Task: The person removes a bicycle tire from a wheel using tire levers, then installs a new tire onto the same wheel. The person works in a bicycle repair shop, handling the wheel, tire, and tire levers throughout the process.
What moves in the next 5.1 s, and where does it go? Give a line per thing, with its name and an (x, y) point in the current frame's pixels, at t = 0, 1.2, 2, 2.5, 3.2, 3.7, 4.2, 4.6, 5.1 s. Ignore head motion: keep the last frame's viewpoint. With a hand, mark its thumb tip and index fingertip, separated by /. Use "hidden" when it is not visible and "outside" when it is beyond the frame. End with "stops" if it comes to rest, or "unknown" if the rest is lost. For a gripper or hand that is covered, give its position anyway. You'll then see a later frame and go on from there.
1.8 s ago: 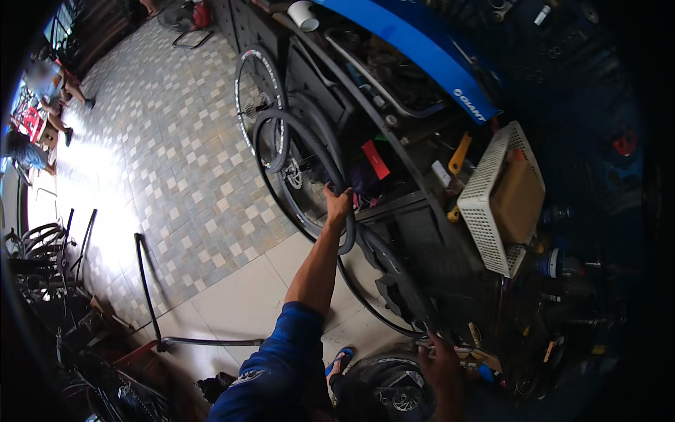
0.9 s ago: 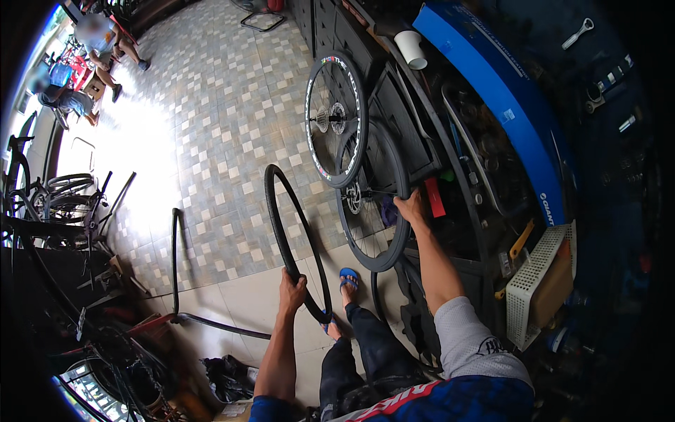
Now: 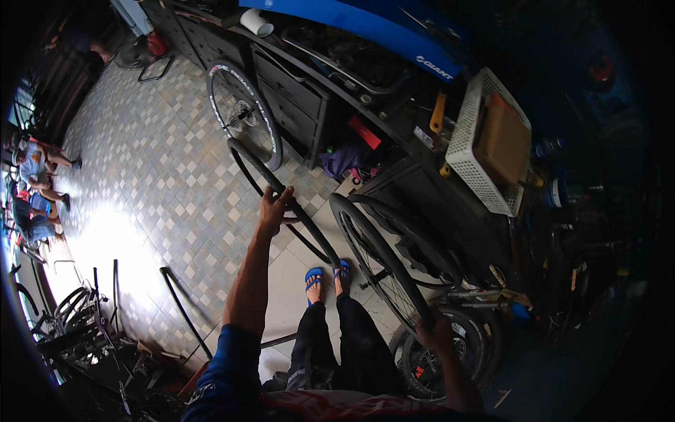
black bicycle wheel with tire: (380, 269) (372, 295) (333, 324) (340, 321) (335, 323) (338, 323) (339, 322) (343, 319) (347, 319)
loose black bicycle tire: (285, 206) (332, 195) stops
left hand: (292, 188)/(285, 191) (356, 328)/(336, 319) (327, 336)/(320, 339) (333, 339)/(322, 339) (319, 335)/(313, 337) (322, 335)/(316, 337) (325, 331)/(319, 334) (348, 338)/(336, 333) (366, 339)/(363, 335)
right hand: (417, 323)/(422, 318) (406, 316)/(407, 311) (364, 326)/(363, 323) (363, 344)/(361, 339) (336, 346)/(344, 351) (346, 348)/(345, 348) (354, 345)/(350, 345) (356, 335)/(351, 336) (373, 329)/(369, 327)

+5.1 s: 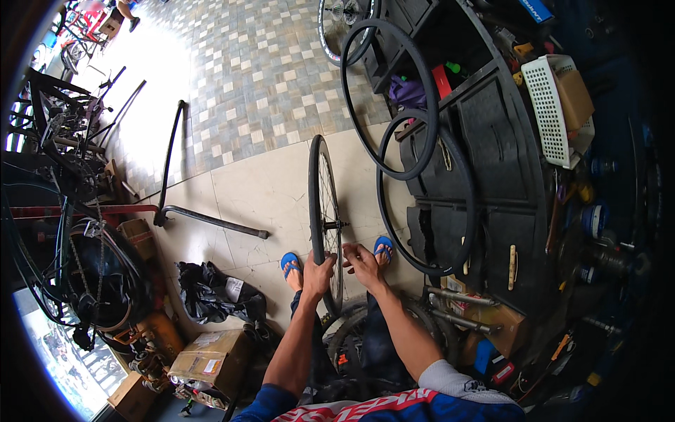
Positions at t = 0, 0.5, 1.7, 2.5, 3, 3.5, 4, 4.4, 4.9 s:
black bicycle wheel with tire: (325, 224) (328, 217) (340, 219) stops
left hand: (332, 254)/(330, 251) (340, 242)/(340, 241) (363, 247)/(344, 245) stops
right hand: (346, 248)/(342, 246) (321, 237)/(341, 218) (344, 243)/(360, 223) (346, 237)/(358, 220) (344, 236)/(356, 223) (347, 236)/(355, 222) (344, 239)/(355, 227) stops

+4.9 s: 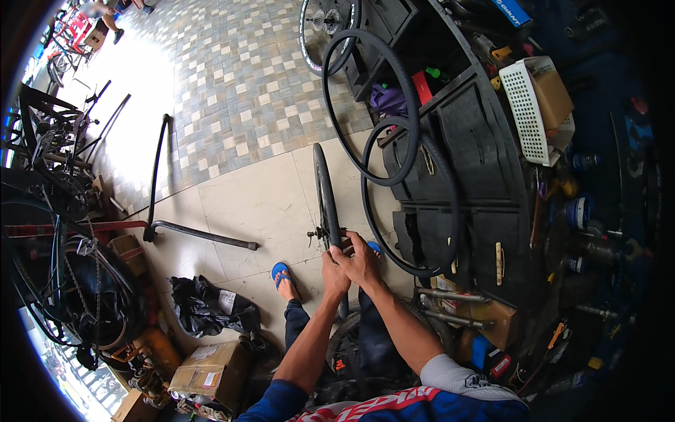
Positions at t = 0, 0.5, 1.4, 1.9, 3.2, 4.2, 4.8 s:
black bicycle wheel with tire: (329, 226) (329, 226) (329, 223) (330, 224) (330, 224) (308, 214) (297, 230)
left hand: (349, 250)/(336, 251) (349, 250)/(336, 249) (349, 246)/(335, 252) (350, 247)/(336, 252) (350, 247)/(337, 251) (296, 214)/(283, 218) (264, 254)/(250, 245)
right hand: (332, 249)/(343, 236) (331, 248)/(342, 234) (332, 246)/(343, 233) (334, 244)/(343, 231) (336, 244)/(345, 230) (306, 207)/(318, 201) (351, 221)/(352, 201)

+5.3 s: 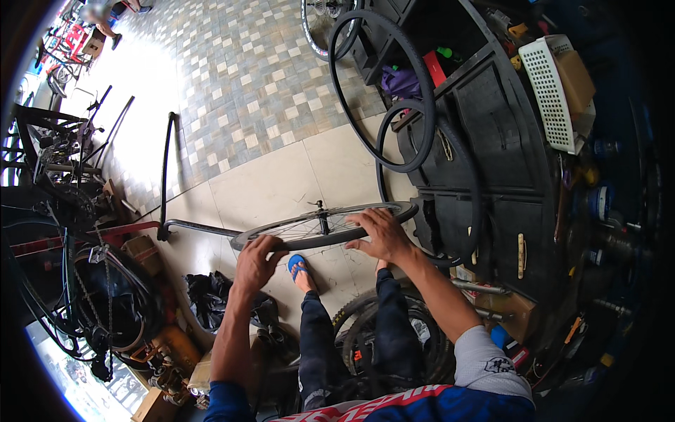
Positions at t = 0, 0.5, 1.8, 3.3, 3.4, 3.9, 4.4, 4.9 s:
black bicycle wheel with tire: (324, 225) (321, 212) (353, 206) (332, 233) stops
black tire lever tool: hidden hidden hidden (375, 232) (365, 234) (342, 227) (338, 226) (336, 231)
left hand: (289, 253)/(280, 243) (309, 212)/(290, 215) (305, 222)/(299, 216) (324, 219)/(326, 226) (327, 217)/(329, 224) (324, 213)/(325, 222) (326, 213)/(327, 222) (329, 213)/(331, 221)
right hand: (349, 244)/(354, 223) (342, 213)/(350, 201) (558, 277)/(563, 274) (380, 243)/(376, 225) (366, 240)/(365, 223) (356, 230)/(348, 219) (351, 232)/(356, 229) (343, 230)/(349, 229)

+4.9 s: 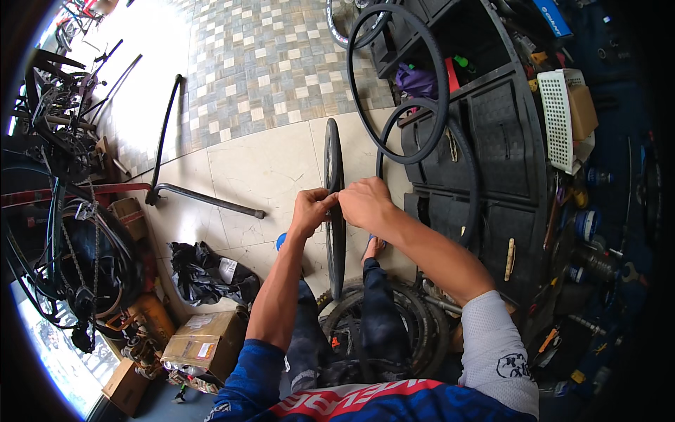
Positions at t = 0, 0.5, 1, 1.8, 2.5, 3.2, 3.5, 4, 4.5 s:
black bicycle wheel with tire: (334, 208) (321, 208) (313, 204) (320, 204) (317, 201) (323, 197) stops
black tire lever tool: (342, 210) (339, 214) (334, 206) (327, 208) (325, 210) (331, 196) (336, 196) stops
left hand: (336, 193)/(336, 201) (316, 197)/(318, 204) (300, 196)/(302, 204) (317, 191)/(319, 199) (307, 193)/(308, 200) (320, 195)/(321, 196) (319, 196)/(321, 209) (315, 188)/(321, 203) (310, 193)/(320, 204)
right hand: (350, 210)/(355, 210) (341, 220)/(340, 207) (340, 214)/(337, 202) (335, 216)/(339, 213) (326, 216)/(332, 205) (332, 203)/(335, 188) (337, 204)/(341, 193) (332, 207)/(339, 195) (329, 201)/(335, 191)

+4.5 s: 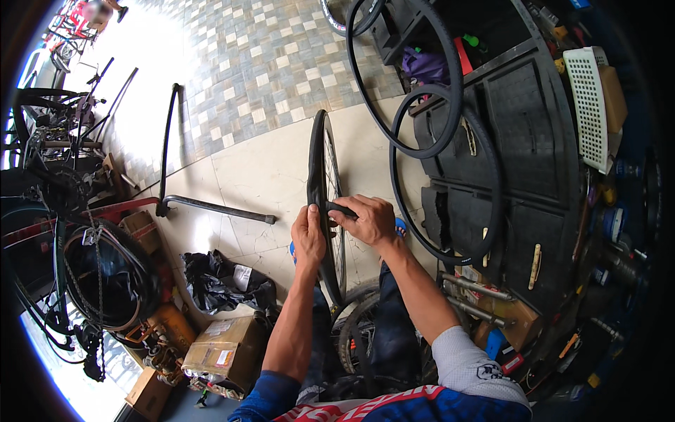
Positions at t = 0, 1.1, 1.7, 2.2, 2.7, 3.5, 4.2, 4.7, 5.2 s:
black bicycle wheel with tire: (326, 207) (332, 198) (341, 179) (331, 168) (330, 171) (335, 171) (319, 167) stops
black tire lever tool: (341, 210) (333, 206) (338, 205) (328, 146) hidden hidden (319, 210) (309, 119) hidden
left hand: (311, 205)/(323, 216) (316, 205)/(320, 210) (320, 206)/(321, 194) (321, 186)/(316, 172) (326, 188)/(319, 172) (342, 197)/(334, 183) (289, 126)/(288, 129) (284, 140)/(295, 146) (294, 127)/(294, 127)
right hand: (331, 214)/(338, 202) (330, 213)/(330, 199) (335, 210)/(337, 197) (329, 149)/(330, 144) (328, 122)/(327, 123) (336, 122)/(334, 119) (313, 212)/(313, 201) (308, 115)/(311, 123) (308, 128)/(305, 135)

